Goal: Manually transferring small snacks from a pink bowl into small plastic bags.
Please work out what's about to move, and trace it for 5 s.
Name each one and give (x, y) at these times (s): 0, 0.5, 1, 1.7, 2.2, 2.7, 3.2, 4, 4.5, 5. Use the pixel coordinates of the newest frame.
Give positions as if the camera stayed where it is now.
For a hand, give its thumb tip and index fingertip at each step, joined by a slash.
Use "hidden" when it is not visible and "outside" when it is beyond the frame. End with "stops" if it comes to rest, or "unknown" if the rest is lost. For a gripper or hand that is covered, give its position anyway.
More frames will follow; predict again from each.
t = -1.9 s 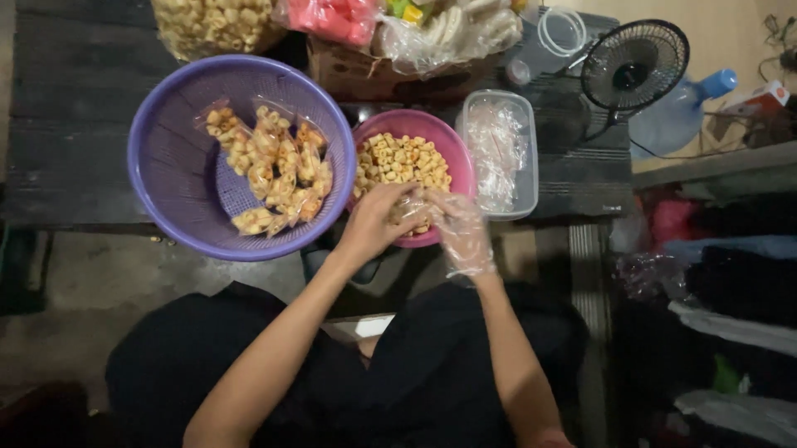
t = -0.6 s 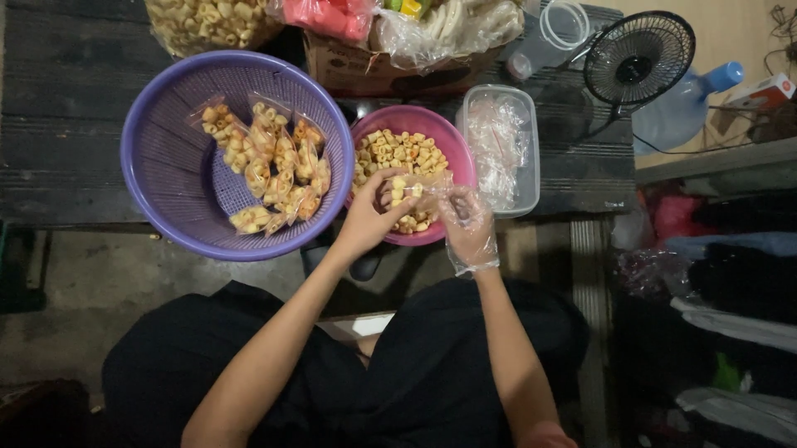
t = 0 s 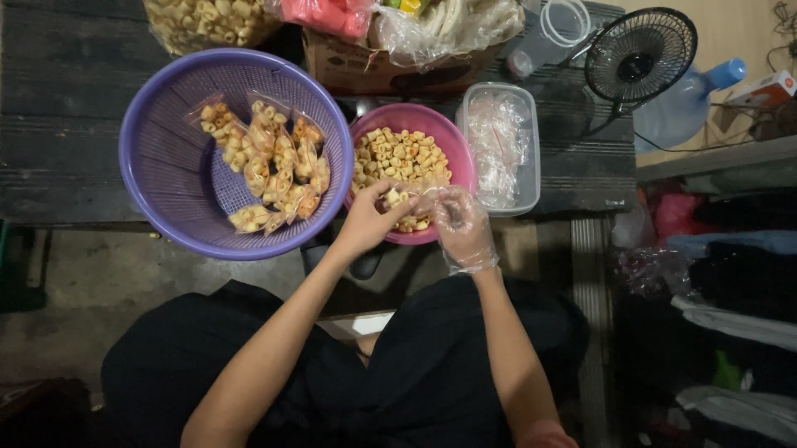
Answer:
small clear plastic snack bag: (402, 199) (402, 241) (391, 208) (393, 211) (416, 214) (417, 220) (403, 229) (410, 203) (411, 227) (396, 213)
left hand: (417, 201)/(413, 187) (419, 201)/(439, 199) (373, 164)/(417, 178) (387, 174)/(415, 185) (430, 220)/(431, 198) (424, 203)/(438, 208) (416, 192)/(431, 204) (421, 209)/(418, 189) (418, 212)/(430, 199) (374, 161)/(427, 175)
right hand: (437, 205)/(438, 195) (423, 219)/(422, 213) (402, 170)/(394, 149) (433, 173)/(438, 162) (434, 202)/(448, 192) (431, 204)/(425, 195) (413, 216)/(419, 215) (430, 202)/(433, 200) (465, 155)/(453, 149) (423, 160)/(429, 157)

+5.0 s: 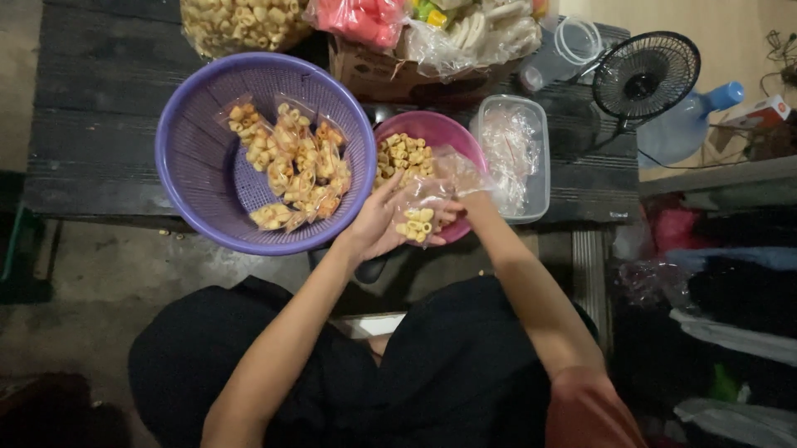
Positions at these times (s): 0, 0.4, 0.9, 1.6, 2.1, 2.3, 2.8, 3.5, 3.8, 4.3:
small clear plastic snack bag: (417, 217) (415, 211) (426, 213) (430, 224) (423, 222) (417, 225) (426, 203) (429, 206) (430, 206) (433, 216)
left hand: (400, 166)/(448, 182) (405, 166)/(441, 177) (442, 211)/(449, 191) (441, 199)/(453, 202) (431, 191)/(442, 195) (429, 193)/(441, 201) (434, 204)/(437, 190) (425, 197)/(425, 195) (424, 196)/(426, 190) (435, 205)/(433, 201)
right hand: (437, 168)/(442, 166) (441, 171)/(439, 162) (462, 198)/(456, 181) (455, 196)/(448, 176) (461, 197)/(454, 192) (429, 206)/(427, 198) (455, 193)/(458, 187) (453, 196)/(447, 197) (456, 202)/(446, 200) (445, 202)/(445, 200)

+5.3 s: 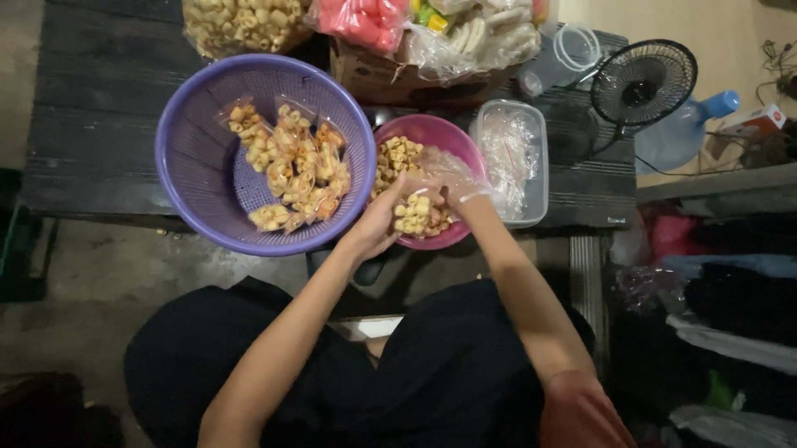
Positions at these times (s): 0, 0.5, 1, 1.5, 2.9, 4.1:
small clear plastic snack bag: (413, 210) (420, 207) (419, 197) (419, 200) (426, 206) (428, 203)
left hand: (407, 170)/(434, 184) (417, 178)/(430, 171) (438, 200)/(432, 163) (438, 218)/(436, 180) (436, 221)/(440, 185) (437, 225)/(436, 189)
right hand: (433, 181)/(416, 162) (436, 177)/(441, 173) (435, 202)/(437, 199) (446, 181)/(447, 166) (443, 204)/(443, 195) (441, 204)/(447, 192)

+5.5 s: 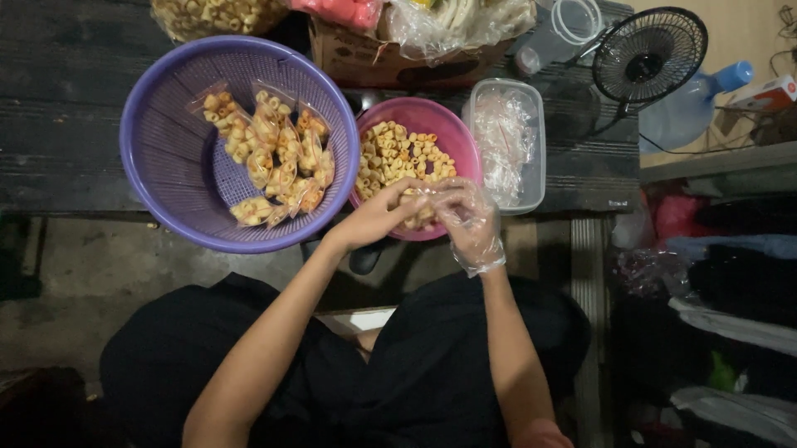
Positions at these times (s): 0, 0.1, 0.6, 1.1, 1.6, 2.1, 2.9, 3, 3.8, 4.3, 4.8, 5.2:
small clear plastic snack bag: (418, 209) (415, 216) (413, 223) (402, 229) (389, 199) (392, 190) (402, 191) (403, 187) (412, 190) stops
left hand: (421, 198)/(433, 187) (421, 194)/(436, 191) (404, 173)/(448, 210) (407, 181)/(444, 219) (376, 153)/(418, 162) (376, 156)/(410, 157) (395, 163)/(407, 149) (404, 171)/(407, 148) (417, 208)/(420, 171) stops
right hand: (435, 203)/(435, 202) (438, 200)/(433, 191) (426, 155)/(423, 138) (399, 172)/(394, 144) (427, 181)/(421, 136) (407, 174)/(409, 167) (415, 197)/(424, 187) (414, 191)/(422, 181) (425, 187)/(432, 170) (429, 185)/(432, 165) (440, 174)/(440, 152) (434, 181)/(429, 158)

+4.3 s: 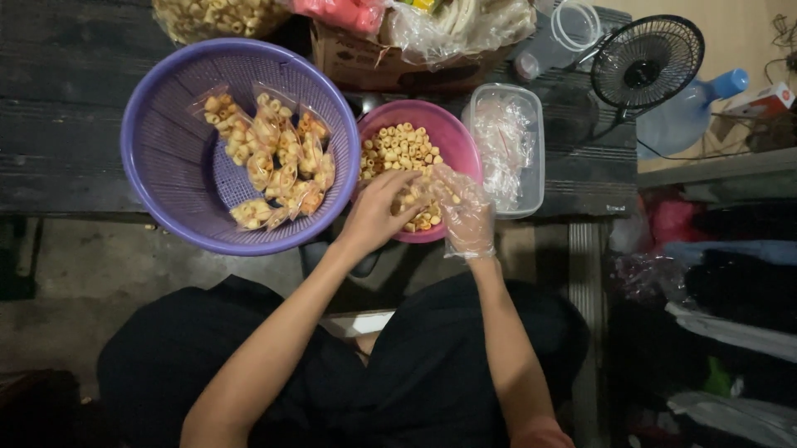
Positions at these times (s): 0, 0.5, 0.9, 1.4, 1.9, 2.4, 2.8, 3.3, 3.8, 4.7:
small clear plastic snack bag: (415, 194) (415, 191) (416, 190) (409, 190) (410, 187) (410, 195) (411, 195) (393, 183) hidden hidden
left hand: (421, 212)/(425, 176) (421, 208)/(423, 172) (421, 212)/(423, 174) (417, 209)/(418, 168) (428, 208)/(418, 161) (431, 211)/(424, 178) (432, 209)/(430, 177) (413, 199)/(399, 164) (233, 194)/(221, 169) (240, 197)/(237, 199)
right hand: (432, 189)/(435, 170) (443, 179)/(444, 157) (437, 186)/(432, 163) (416, 197)/(431, 182) (422, 190)/(427, 193) (425, 194)/(428, 187) (427, 191)/(436, 189) (486, 191)/(489, 157) (495, 190)/(496, 176) (498, 178)/(484, 173)

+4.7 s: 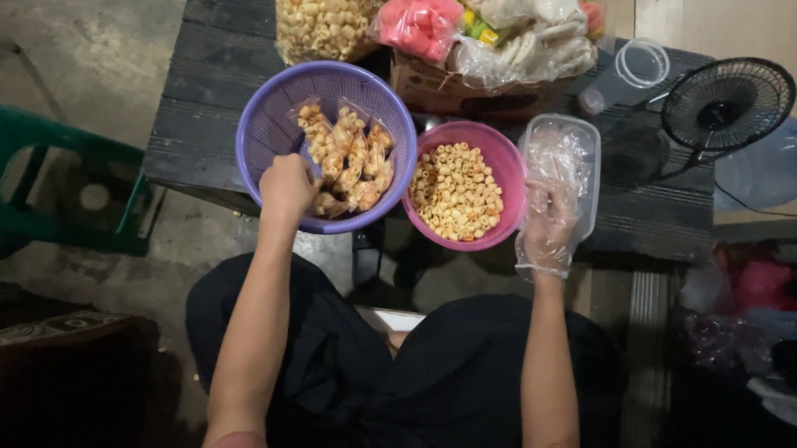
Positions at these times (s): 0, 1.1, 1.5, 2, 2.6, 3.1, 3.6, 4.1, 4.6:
small clear plastic bag: hidden hidden hidden (583, 179) (485, 209) (480, 211) (468, 221) (464, 231) (462, 233)
left hand: (314, 188)/(311, 189) (477, 230)/(481, 225) (475, 237)/(478, 233) (481, 233)/(478, 228) (462, 218)/(460, 209) (455, 205)/(456, 206) (465, 217)/(464, 218) (456, 220)/(477, 234) (464, 226)/(476, 223)
right hand: (535, 188)/(524, 184) (538, 205)/(550, 201) (550, 186)/(562, 185) (599, 181)/(607, 184) (507, 206)/(512, 200) (504, 205)/(511, 202) (477, 227)/(482, 224) (470, 227)/(472, 226) (453, 236)/(460, 230)

